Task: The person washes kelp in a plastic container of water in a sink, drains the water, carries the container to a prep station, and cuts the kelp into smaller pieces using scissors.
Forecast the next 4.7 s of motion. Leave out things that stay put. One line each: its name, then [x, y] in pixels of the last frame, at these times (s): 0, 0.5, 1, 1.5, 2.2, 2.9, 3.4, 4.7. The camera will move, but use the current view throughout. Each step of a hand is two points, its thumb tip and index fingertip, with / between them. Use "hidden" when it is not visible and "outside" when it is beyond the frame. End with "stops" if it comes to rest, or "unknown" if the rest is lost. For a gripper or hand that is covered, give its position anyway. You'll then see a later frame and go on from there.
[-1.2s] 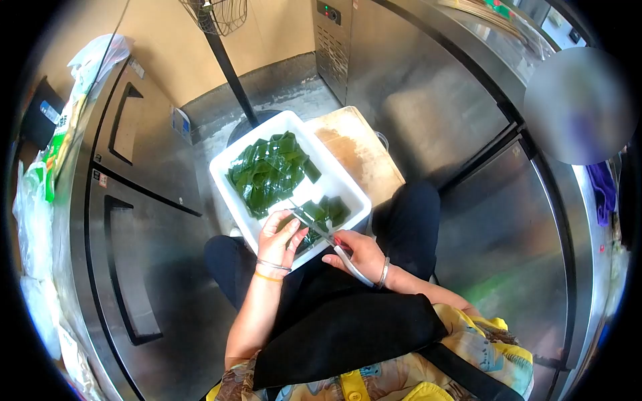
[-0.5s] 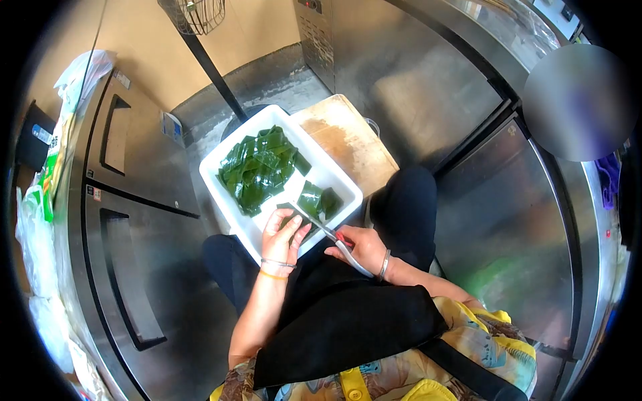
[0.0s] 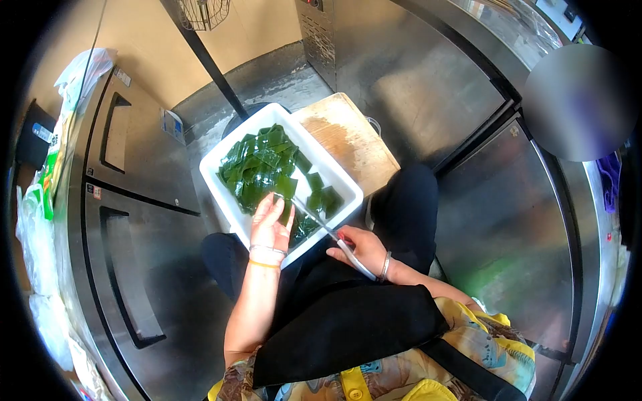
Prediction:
metal scissors: [331, 233] [334, 236] [378, 205] [375, 199] [375, 199] [373, 208] [372, 218] [333, 239]
left hand: [280, 203]/[275, 192] [301, 215]/[291, 205] [288, 205]/[296, 182] [305, 174]/[307, 170] [286, 167]/[280, 160] [261, 159]/[265, 151] [250, 156]/[252, 152] [293, 229]/[298, 218]
right hand: [331, 251]/[340, 240] [332, 250]/[342, 242] [364, 214]/[368, 215] [363, 210]/[366, 213] [365, 210]/[368, 214] [363, 221]/[366, 222] [362, 232]/[364, 230] [326, 257]/[333, 241]

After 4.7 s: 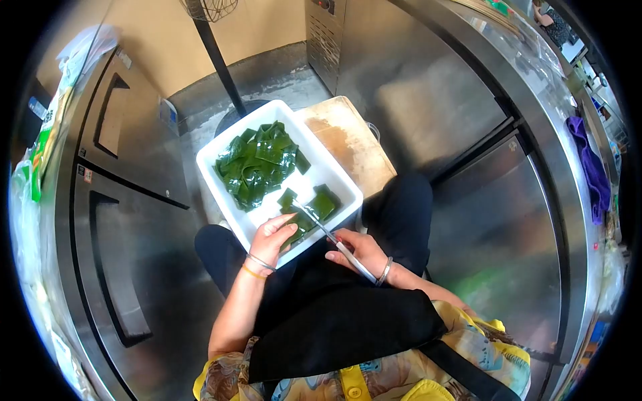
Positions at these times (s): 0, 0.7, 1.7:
green kelp strip: [297, 224] [280, 216] [289, 201]
left hand: [294, 227]/[299, 217] [274, 213]/[279, 199] [289, 220]/[290, 205]
right hand: [328, 256]/[333, 241] [334, 253]/[341, 243] [339, 249]/[346, 246]

